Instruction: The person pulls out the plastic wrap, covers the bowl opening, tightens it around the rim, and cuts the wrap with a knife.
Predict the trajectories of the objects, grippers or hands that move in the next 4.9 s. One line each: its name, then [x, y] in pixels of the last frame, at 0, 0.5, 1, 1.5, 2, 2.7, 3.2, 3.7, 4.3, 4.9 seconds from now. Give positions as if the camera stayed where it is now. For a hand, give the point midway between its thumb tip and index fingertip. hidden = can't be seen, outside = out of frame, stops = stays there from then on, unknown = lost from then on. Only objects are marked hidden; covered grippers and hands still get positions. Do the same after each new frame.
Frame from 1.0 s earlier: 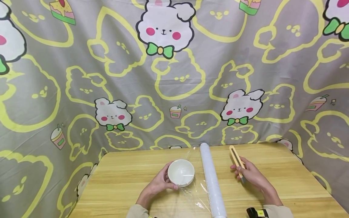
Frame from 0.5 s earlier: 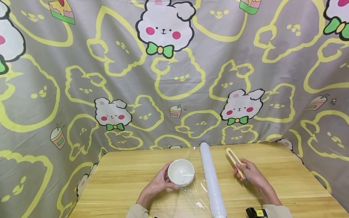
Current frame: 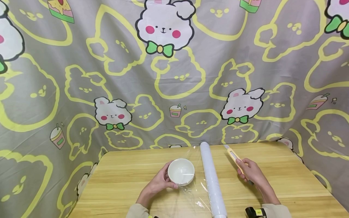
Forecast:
white bowl: [181, 172] [181, 172] [187, 168] stops
yellow utility knife: [238, 163] [237, 164] [230, 162] [219, 157] [207, 151] [203, 148] stops
left hand: [176, 175] [176, 175] [178, 157] [193, 145] [196, 146] [193, 147] stops
right hand: [238, 164] [237, 165] [230, 162] [216, 152] [206, 148] [204, 148] [204, 148] [204, 148] [204, 152] [203, 154]

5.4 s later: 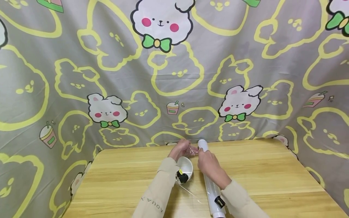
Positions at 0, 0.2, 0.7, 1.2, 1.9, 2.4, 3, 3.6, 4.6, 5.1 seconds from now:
yellow utility knife: [199, 150] [199, 151] [200, 156] [201, 162] [203, 170] [203, 174] [204, 180] [205, 187] [209, 206] [214, 204]
right hand: [202, 157] [203, 159] [204, 163] [204, 168] [206, 173] [206, 178] [208, 183] [209, 192] [214, 215] unknown

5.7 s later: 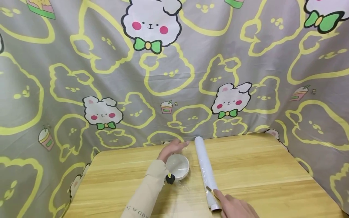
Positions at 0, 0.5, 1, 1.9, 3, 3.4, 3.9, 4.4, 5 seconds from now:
yellow utility knife: [214, 194] [215, 164] [228, 147] [237, 162] [237, 162] [237, 161] [235, 168] stops
left hand: [186, 145] [181, 153] [173, 165] [171, 169] stops
right hand: [216, 203] [218, 172] [230, 150] [240, 158] [238, 159] [238, 159] [236, 164] [233, 153] [190, 182]

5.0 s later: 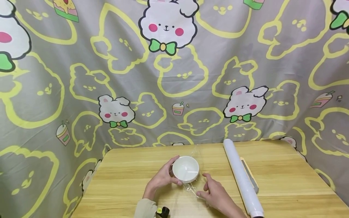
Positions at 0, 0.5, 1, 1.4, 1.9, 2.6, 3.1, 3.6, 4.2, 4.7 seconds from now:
right hand: [200, 186] [200, 191] [198, 192] [201, 188] [204, 171] [204, 171] [201, 174] [203, 174] [195, 187] [193, 193]

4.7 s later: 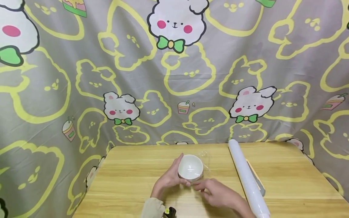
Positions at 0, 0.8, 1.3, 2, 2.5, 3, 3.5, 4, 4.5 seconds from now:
right hand: [198, 193] [202, 189] [211, 170] [205, 174] [209, 170] [208, 170] [205, 161] [205, 165] [204, 171]

